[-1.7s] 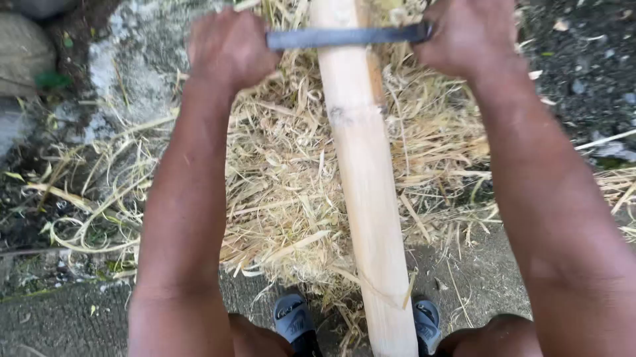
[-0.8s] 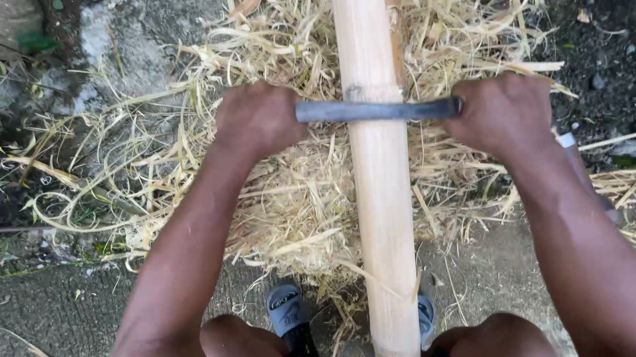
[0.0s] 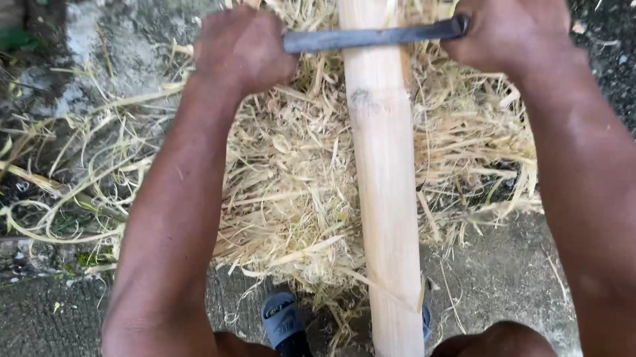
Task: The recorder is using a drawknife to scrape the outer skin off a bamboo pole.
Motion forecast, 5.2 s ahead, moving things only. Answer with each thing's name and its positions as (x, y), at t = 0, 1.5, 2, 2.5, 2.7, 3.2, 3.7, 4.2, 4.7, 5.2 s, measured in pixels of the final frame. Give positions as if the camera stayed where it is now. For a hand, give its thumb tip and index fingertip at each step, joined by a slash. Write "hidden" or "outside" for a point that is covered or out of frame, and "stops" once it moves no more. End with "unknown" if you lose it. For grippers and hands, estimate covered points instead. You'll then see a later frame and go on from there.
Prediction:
long steel knife with dark handle: (383, 37) outside (383, 51) (409, 112) (421, 140) (405, 228) (377, 242) (383, 239) (407, 330) (375, 184)
pale scraped bamboo pole: (386, 180) (386, 180) (386, 180) (392, 259) (407, 288) (440, 313) (389, 295) (372, 271) stops
left hand: (277, 68)/(275, 66) (273, 18)/(264, 13) (420, 295)/(364, 252) outside/(375, 329) outside/(391, 340) outside/(400, 350) outside/(376, 333) outside (338, 353)/outside (289, 223)/(266, 223)
right hand: (452, 39)/(468, 34) (421, 7)/outside (426, 20)/(436, 25) unknown

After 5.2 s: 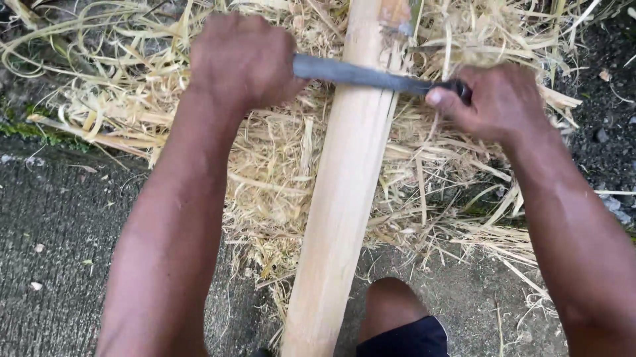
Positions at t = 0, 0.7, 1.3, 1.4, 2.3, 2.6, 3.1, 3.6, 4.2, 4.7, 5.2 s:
long steel knife with dark handle: (383, 80) (340, 223) (353, 155) (363, 89) (367, 50) (364, 71) (343, 109) (340, 128) (335, 132) (368, 22) (320, 125)
pale scraped bamboo pole: (352, 154) (352, 154) (352, 154) (352, 154) (352, 154) (352, 154) (352, 154) (347, 146) (341, 149) (347, 139) (344, 141)
left hand: (295, 75)/(273, 69) (301, 235)/(249, 213) (310, 153)/(252, 143) (311, 112)/(253, 107) (324, 79)/(275, 84) (324, 109)/(273, 119) (304, 149)/(253, 152) (367, 226)/(320, 175) (357, 222)/(300, 176) stops
right hand: (432, 102)/(466, 109) (384, 236)/(413, 233) (399, 164)/(425, 161) (404, 120)/(438, 122) (406, 55)/(461, 43) (409, 73)/(457, 59) (379, 91)/(425, 86) (386, 129)/(421, 115) (393, 113)/(426, 107) (399, 80)/(436, 82) (379, 108)/(417, 105)

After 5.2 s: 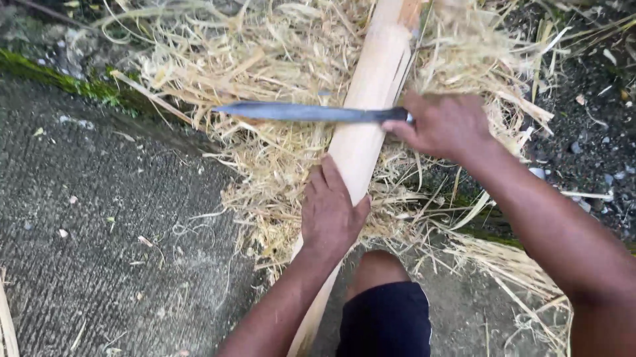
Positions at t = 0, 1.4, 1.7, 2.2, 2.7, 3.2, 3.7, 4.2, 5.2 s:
long steel knife with dark handle: (340, 115) (383, 42) (341, 124) (401, 40) (347, 108) (341, 130) (385, 42) (321, 164) (323, 151)
left hand: (367, 199)/(320, 154) (366, 208)/(314, 159) (366, 207)/(316, 167) (360, 228)/(319, 190) (360, 227)/(322, 191) (358, 229)/(313, 183) (356, 231)/(315, 185) (359, 233)/(319, 184) (357, 236)/(320, 193)
right hand: (395, 101)/(428, 103) (420, 80)/(448, 88) (389, 136)/(418, 134) (410, 101)/(430, 108) (390, 118)/(416, 123) (402, 134)/(425, 124) (416, 84)/(442, 93) (382, 150)/(407, 137) (454, 32)/(471, 42)

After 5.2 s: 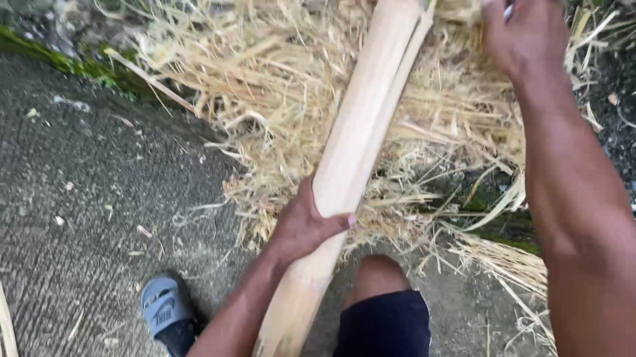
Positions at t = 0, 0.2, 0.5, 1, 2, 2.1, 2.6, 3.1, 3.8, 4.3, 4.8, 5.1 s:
long steel knife with dark handle: (326, 132) (327, 129) (367, 55) (344, 82) (348, 84) (452, 13) (358, 69) (360, 54) (404, 21) (407, 12) (352, 88) (357, 93)
pale scraped bamboo pole: (358, 129) (359, 121) (365, 121) (364, 105) (369, 109) (372, 104) (370, 107) (366, 112) (371, 110) (367, 110) (371, 112) (375, 120)
left hand: (354, 218)/(319, 174) (355, 214)/(320, 172) (370, 194)/(328, 142) (373, 169)/(324, 114) (378, 173)/(328, 114) (379, 174)/(328, 114) (378, 173)/(328, 115) (376, 176)/(327, 118) (377, 174)/(331, 118) (377, 173)/(332, 118) (381, 169)/(336, 118) (384, 175)/(338, 125)
right hand: (471, 12)/(487, 26) (391, 122)/(420, 117) (412, 87)/(434, 101) (409, 98)/(432, 95) (409, 95)/(435, 91) (428, 57)/(445, 56) (409, 80)/(435, 75) (409, 94)/(434, 89) (428, 64)/(447, 60) (430, 41)/(458, 52) (420, 76)/(447, 78) (421, 78)/(450, 76)

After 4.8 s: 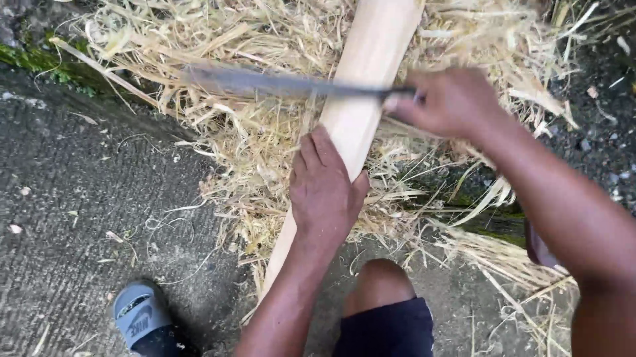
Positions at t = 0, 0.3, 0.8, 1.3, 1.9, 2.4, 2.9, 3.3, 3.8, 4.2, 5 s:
long steel knife with dark handle: (333, 89) (338, 94) (370, 55) (411, 5) (333, 73) (331, 91) (330, 95) (383, 12) outside outside (336, 31)
pale scraped bamboo pole: (353, 117) (357, 125) (361, 113) (352, 125) (349, 124) (340, 119) (345, 128) (346, 123) (348, 128) (362, 115) (357, 117)
left hand: (365, 176)/(316, 124) (368, 181)/(318, 131) (371, 179)/(322, 129) (363, 195)/(309, 133) (359, 199)/(310, 127) (355, 194)/(311, 125) (361, 194)/(322, 132) (359, 197)/(308, 136) (362, 199)/(317, 136) (364, 189)/(308, 125) (375, 166)/(323, 118)
right hand: (403, 77)/(431, 77) (404, 79)/(433, 76) (427, 64)/(447, 61) (431, 54)/(456, 57) (391, 104)/(422, 99) (388, 99)/(415, 98) (391, 102)/(415, 98) (412, 69)/(430, 79) (441, 12)/(459, 38) outside (377, 66)/(400, 77)

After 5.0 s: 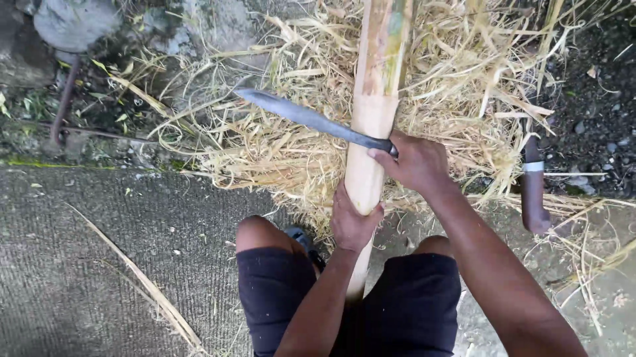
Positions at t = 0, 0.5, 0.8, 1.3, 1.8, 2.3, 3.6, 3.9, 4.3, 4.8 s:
long steel knife with dark handle: (338, 130) (349, 120) (364, 126) (355, 176) (374, 170) (376, 149) (371, 123) (374, 77) (377, 72) (368, 146)
pale scraped bamboo pole: (365, 174) (366, 177) (371, 177) (368, 208) (381, 211) (384, 201) (372, 165) stops
left hand: (383, 205)/(342, 177) (385, 216)/(350, 183) (389, 215)/(352, 181) (389, 242)/(356, 212) (401, 249)/(358, 218) (404, 242)/(363, 209) (335, 114)/(323, 114) (345, 79)/(330, 66) (366, 82)/(326, 58) (349, 146)/(315, 125)
right hand: (369, 153)/(388, 147) (371, 158)/(392, 160) (379, 164)/(395, 173) (376, 200)/(394, 197) (391, 197)/(407, 201) (397, 181)/(414, 184) (417, 103)/(436, 129) (429, 71)/(441, 98) (431, 70)/(436, 94) (392, 154)/(415, 158)

